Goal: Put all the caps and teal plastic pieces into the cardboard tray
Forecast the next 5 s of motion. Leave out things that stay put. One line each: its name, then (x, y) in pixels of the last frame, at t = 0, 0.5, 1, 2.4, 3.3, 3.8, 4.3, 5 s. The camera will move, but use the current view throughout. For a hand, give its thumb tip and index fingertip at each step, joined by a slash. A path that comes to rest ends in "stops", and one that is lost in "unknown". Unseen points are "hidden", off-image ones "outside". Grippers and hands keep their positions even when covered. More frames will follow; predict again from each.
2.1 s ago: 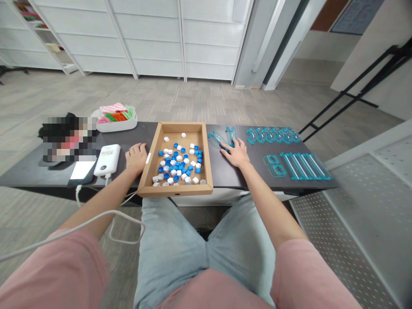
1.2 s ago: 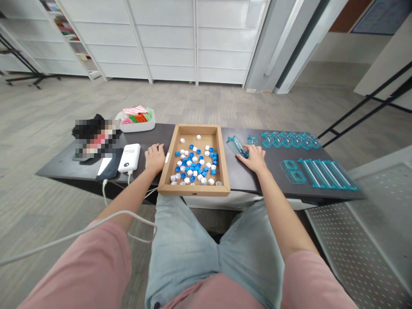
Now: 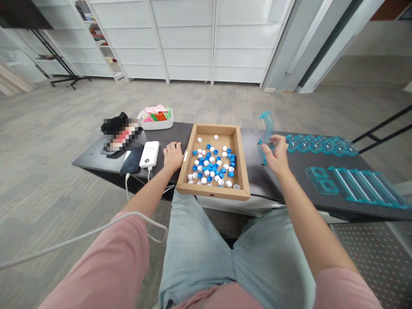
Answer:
teal plastic track piece: (268, 128) (218, 136) (221, 137) stops
teal plastic track piece: (263, 152) (263, 152) (266, 153) (211, 180) stops
teal square plastic frames: (322, 180) (322, 180) (322, 180) (322, 180) (295, 171) (239, 143) (210, 168) (210, 168)
straight teal tube: (344, 185) (344, 185) (344, 185) (344, 185) (344, 185) (344, 185) (344, 185) (336, 178)
straight teal tube: (356, 186) (356, 186) (356, 186) (356, 186) (356, 186) (356, 186) (356, 186) (348, 177)
pair of straight teal tubes: (374, 188) (374, 188) (374, 188) (374, 188) (374, 188) (374, 188) (374, 188) (366, 179)
straight teal tube: (392, 190) (392, 190) (392, 190) (392, 190) (392, 190) (392, 190) (392, 190) (383, 186)
right hand: (257, 144)/(258, 134) (219, 135)/(225, 128) (262, 162)/(265, 157) (276, 179)/(272, 169) (290, 173)/(290, 171) (236, 150)/(236, 147) (228, 145)/(225, 137) (333, 186)/(343, 180)

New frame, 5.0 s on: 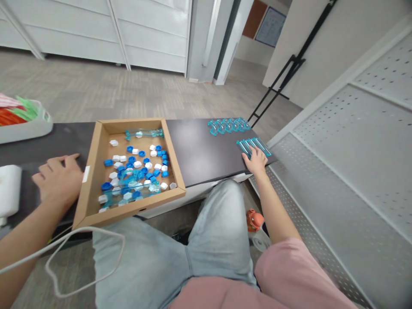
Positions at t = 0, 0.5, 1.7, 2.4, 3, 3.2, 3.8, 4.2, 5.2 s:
straight teal tube: (244, 149) (220, 156) (127, 162) hidden hidden hidden hidden hidden hidden
straight teal tube: (249, 146) (225, 152) (215, 155) (214, 153) (188, 147) (142, 178) stops
pair of straight teal tubes: (256, 144) (233, 147) (216, 150) (216, 150) (216, 150) (216, 150) (215, 145) (211, 147) (143, 143)
straight teal tube: (263, 147) (241, 146) (214, 149) stops
left hand: (70, 161)/(74, 158) (74, 162)/(67, 164) (82, 165)/(74, 157) (78, 163)/(74, 157) (86, 163)/(75, 156) stops
right hand: (243, 154)/(248, 148) (223, 163)/(224, 153) (136, 161)/(132, 155) (217, 158)/(215, 150) (192, 152)/(185, 147) (151, 179)/(144, 179) (215, 157)/(216, 149) (218, 153)/(214, 151) (166, 142)/(163, 136)

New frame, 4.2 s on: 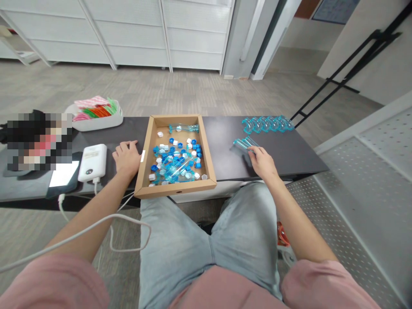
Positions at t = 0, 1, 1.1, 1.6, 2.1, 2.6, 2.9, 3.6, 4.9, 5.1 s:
pair of straight teal tubes: (244, 146) (181, 136) (181, 136) (181, 136) hidden hidden hidden hidden hidden hidden
straight teal tube: (254, 142) (254, 142) (248, 142) (234, 140) (170, 133) (171, 134) (171, 134) (171, 134) hidden hidden
curved teal tube: (247, 125) (247, 125) (247, 125) (247, 125) (247, 125) (248, 125) (245, 128) (234, 141) hidden hidden
curved teal tube: (256, 124) (256, 124) (256, 124) (256, 124) (256, 124) (256, 124) (256, 124) (256, 124) (256, 124) (248, 128)
right hand: (250, 152)/(246, 150) (201, 137)/(198, 131) (224, 141)/(223, 133) (242, 147)/(238, 144) (168, 137)/(167, 127) (241, 135)/(245, 127) (237, 141)/(236, 139) (232, 147)/(231, 144) (252, 132)/(255, 128) (245, 136)/(246, 134)

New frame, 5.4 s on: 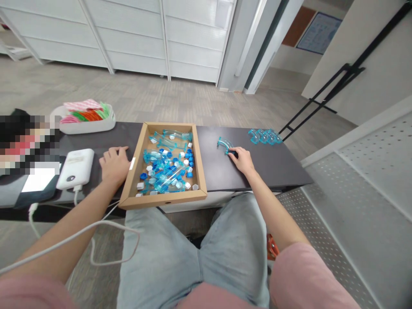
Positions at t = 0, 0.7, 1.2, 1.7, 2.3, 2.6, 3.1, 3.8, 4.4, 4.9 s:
curved teal tube: (225, 145) (181, 140) hidden hidden hidden hidden hidden hidden hidden hidden
curved teal tube: (254, 136) (254, 136) (254, 134) (242, 141) (225, 143) (166, 133) hidden hidden hidden hidden
curved teal tube: (263, 136) (263, 136) (263, 136) (263, 136) (263, 136) (263, 136) (263, 136) (256, 138) (229, 151) (157, 173)
right hand: (229, 154)/(228, 151) (186, 145)/(186, 135) (239, 145)/(247, 136) (240, 148)/(241, 144) (227, 146)/(225, 144) (176, 137)/(172, 136) (227, 138)/(225, 131) (252, 145)/(255, 140) (236, 154)/(235, 154) (166, 170)/(160, 175)

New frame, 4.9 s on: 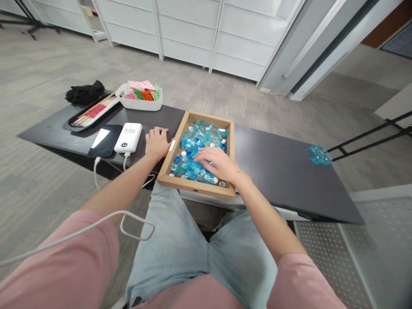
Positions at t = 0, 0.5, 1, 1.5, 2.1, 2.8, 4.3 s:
curved teal tube: (317, 155) (317, 155) (317, 153) (309, 152) (250, 158) (245, 155) (219, 171)
curved teal tube: (325, 157) (325, 157) (326, 155) (318, 153) (259, 153) (208, 128) (208, 128)
right hand: (201, 160)/(194, 164) (281, 161)/(286, 153) (303, 158)/(320, 155) (302, 159)/(306, 158) (257, 166)/(255, 160) (256, 157)/(250, 155) (226, 128)/(226, 127)

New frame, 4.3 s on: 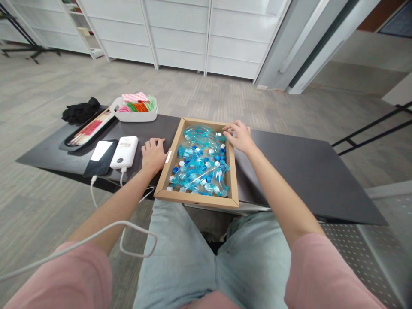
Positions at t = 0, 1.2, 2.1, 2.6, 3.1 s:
right hand: (223, 133)/(223, 131) (266, 143)/(266, 145) (265, 145)/(265, 146) (265, 144)/(266, 146) (277, 138)/(277, 143)

